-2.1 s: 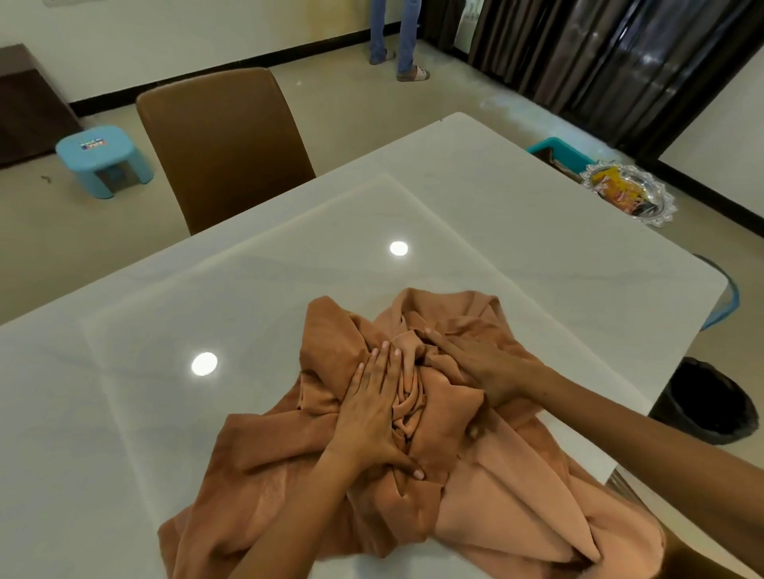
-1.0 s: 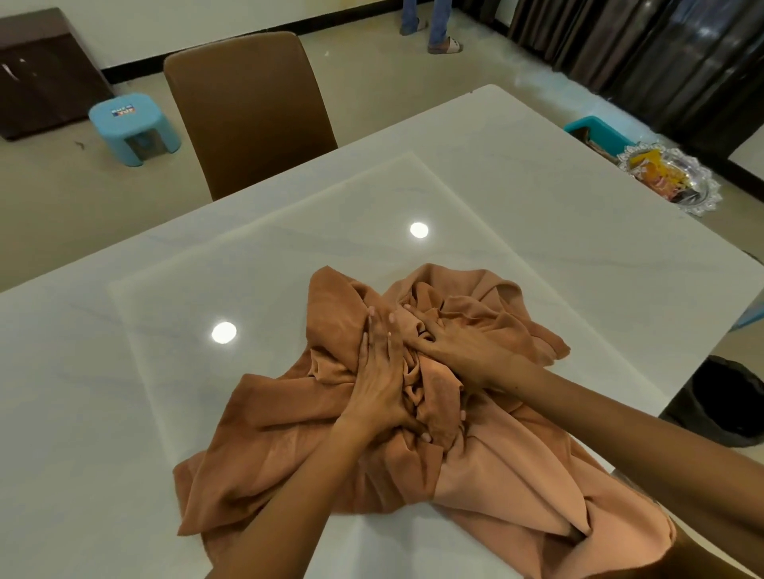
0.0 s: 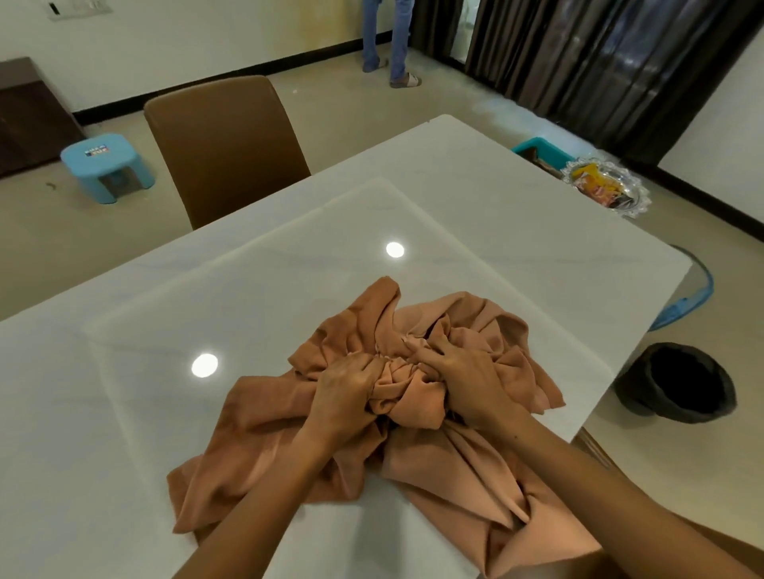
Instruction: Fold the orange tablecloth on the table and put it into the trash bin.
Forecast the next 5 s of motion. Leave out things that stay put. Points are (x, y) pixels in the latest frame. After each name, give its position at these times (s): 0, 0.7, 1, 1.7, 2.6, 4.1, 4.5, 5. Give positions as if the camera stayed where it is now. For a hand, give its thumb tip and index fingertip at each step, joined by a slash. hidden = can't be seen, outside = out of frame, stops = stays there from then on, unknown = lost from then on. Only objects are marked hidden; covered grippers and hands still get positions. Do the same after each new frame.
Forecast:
orange tablecloth: (400, 412) (538, 483) outside outside outside (660, 297) (645, 301) (618, 303)
left hand: (384, 386)/(382, 373) (662, 552)/(628, 502) outside outside outside (693, 265)/(681, 244) (639, 286)/(640, 269) (655, 262)/(651, 262)
right hand: (429, 372)/(408, 347) (711, 552)/(693, 494) outside outside outside (719, 268)/(702, 253) (686, 270)/(670, 260) (683, 257)/(677, 258)

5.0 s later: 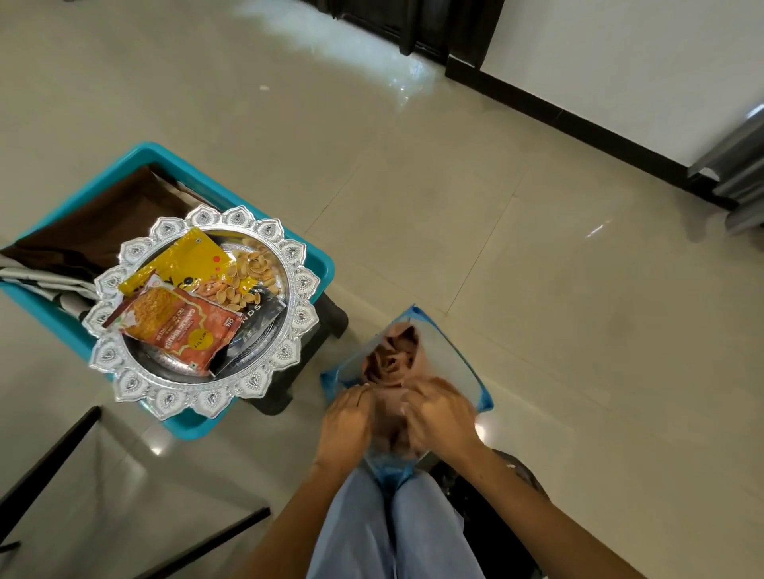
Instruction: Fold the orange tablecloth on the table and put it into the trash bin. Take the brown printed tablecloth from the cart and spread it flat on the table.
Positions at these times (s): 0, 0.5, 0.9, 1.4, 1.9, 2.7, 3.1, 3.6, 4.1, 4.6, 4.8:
brown and white leaf-print tablecloth: (101, 233) (101, 233) (101, 233) (101, 233) (101, 233) (136, 240) (117, 237) (93, 256) (7, 211) hidden outside
left hand: (367, 418)/(371, 403) (388, 440)/(403, 415) (252, 453)/(265, 405) outside outside outside outside outside outside unknown
right hand: (406, 410)/(405, 403) (445, 405)/(445, 401) (327, 397)/(319, 390) outside outside outside outside (0, 232)/outside outside unknown

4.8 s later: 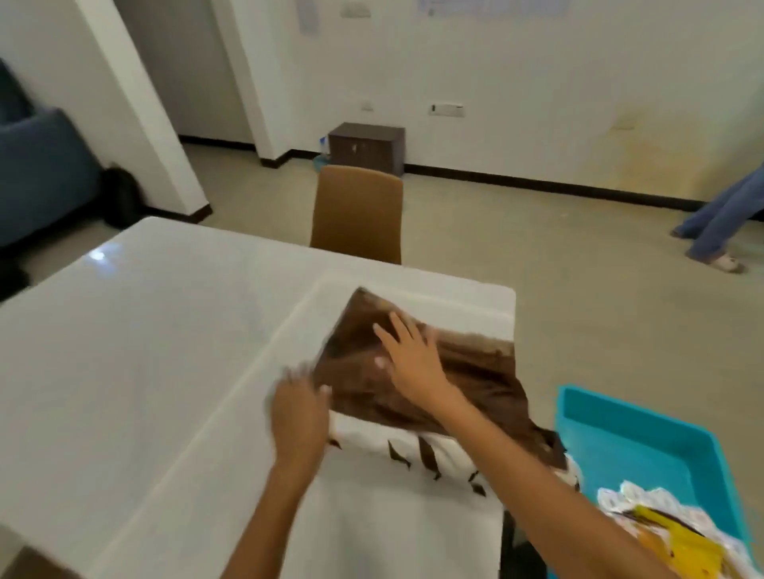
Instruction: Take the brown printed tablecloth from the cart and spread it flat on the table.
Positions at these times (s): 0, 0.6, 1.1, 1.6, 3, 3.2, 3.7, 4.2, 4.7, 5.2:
brown and white leaf-print tablecloth: (436, 400) (414, 402) (409, 404) (310, 378) (264, 379) (269, 391) (258, 387) (262, 355) (250, 369) (245, 363)
left hand: (320, 388)/(302, 362) (327, 453)/(325, 431) (304, 438)/(302, 442) (198, 401)/(201, 390) (220, 470)/(231, 448) (143, 465)/(143, 447) (207, 414)/(183, 423) (145, 399)/(147, 370) (161, 358)/(138, 368) (154, 352)/(125, 353)
right hand: (381, 359)/(380, 324) (365, 449)/(382, 437) (340, 438)/(358, 432) (216, 408)/(246, 397) (318, 318)/(312, 317) (359, 321)/(360, 330) (262, 403)/(301, 385) (334, 401)/(344, 382) (264, 390)/(275, 368) (258, 360)/(272, 350)

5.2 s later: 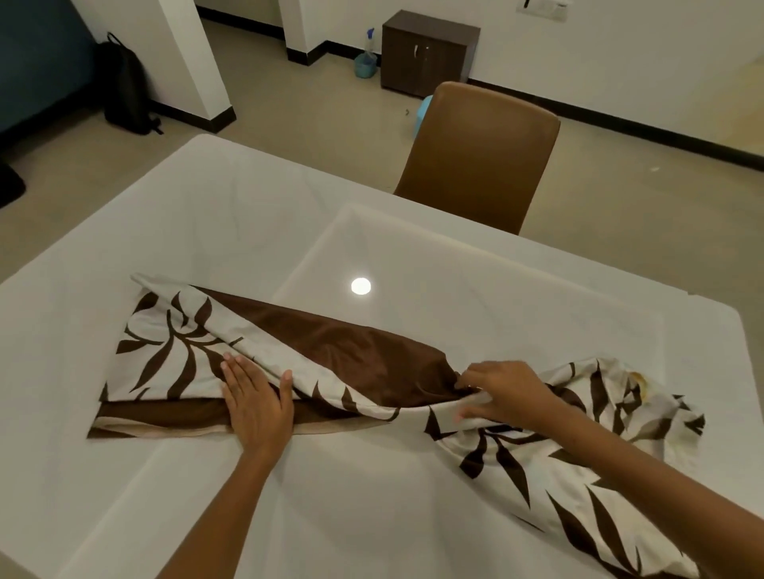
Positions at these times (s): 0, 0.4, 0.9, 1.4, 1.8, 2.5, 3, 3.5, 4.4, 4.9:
brown and white leaf-print tablecloth: (400, 388) (401, 350) (408, 344) (405, 371) (413, 409) (437, 494) (474, 447) (461, 429) (380, 366) (346, 333)
left hand: (285, 370)/(238, 361) (301, 373)/(242, 352) (337, 344)/(299, 321) (323, 376)/(318, 338) (431, 522)/(449, 462) (454, 526)/(456, 485) (500, 416)/(471, 366) (447, 460)/(419, 420) (321, 353)/(286, 330) (320, 351)/(285, 332)
right hand: (456, 412)/(463, 392) (495, 296)/(492, 295) (488, 423)/(503, 393) (505, 530)/(521, 455) outside/(521, 502) outside (661, 369)/(668, 336) (556, 468)/(563, 429) (350, 309)/(358, 276) (351, 300)/(378, 271)

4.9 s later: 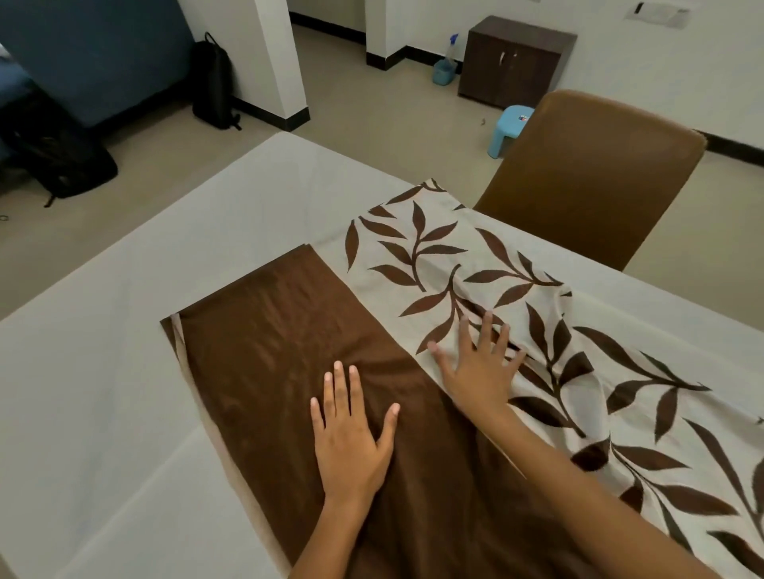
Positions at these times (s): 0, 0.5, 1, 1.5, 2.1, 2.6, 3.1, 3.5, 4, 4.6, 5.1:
brown and white leaf-print tablecloth: (424, 382) (438, 401) (518, 469) (567, 530) outside outside (571, 536) (539, 487) (545, 461) (580, 486) (638, 562)
left hand: (393, 402)/(352, 369) (352, 367)/(310, 341) outside outside outside outside outside outside outside/(682, 546) outside outside
right hand: (434, 341)/(468, 309) (447, 475)/(460, 425) outside outside outside outside outside outside outside outside outside

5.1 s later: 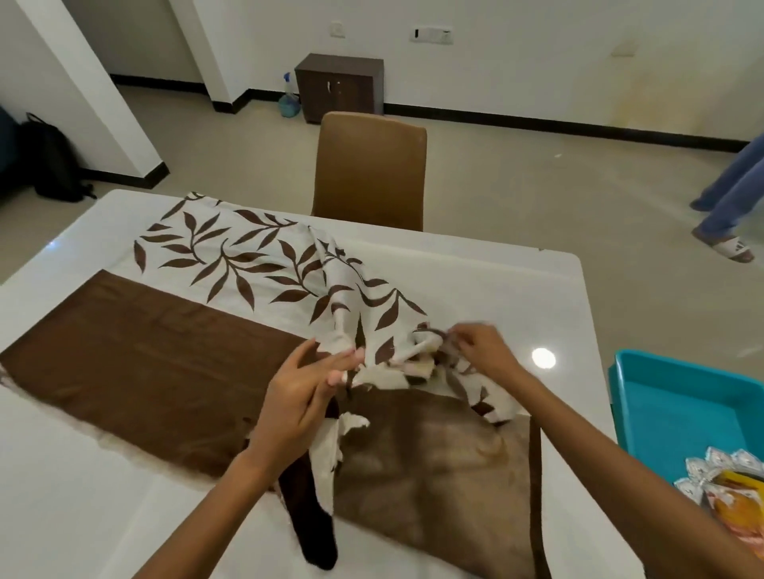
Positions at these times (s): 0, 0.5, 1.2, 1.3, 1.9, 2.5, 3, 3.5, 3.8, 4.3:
brown and white leaf-print tablecloth: (292, 346) (285, 371) (305, 313) (310, 304) (296, 305) (271, 321) (277, 356) (271, 347) (273, 344) (295, 335)
left hand: (336, 361)/(361, 346) (426, 494)/(408, 418) (405, 327)/(397, 304) (399, 297)/(393, 271) (364, 273)/(388, 292) (375, 394)/(363, 416) (440, 485)/(415, 432) (385, 406)/(392, 377) (401, 376)/(401, 345) (332, 405)/(307, 386)
right hand: (452, 340)/(445, 344) (442, 503)/(448, 412) (490, 297)/(475, 293) (497, 276)/(480, 267) (478, 328)/(475, 328) (481, 364)/(462, 369) (462, 392)/(465, 384) (446, 395)/(452, 381) (429, 378)/(409, 365) (444, 367)/(440, 344)

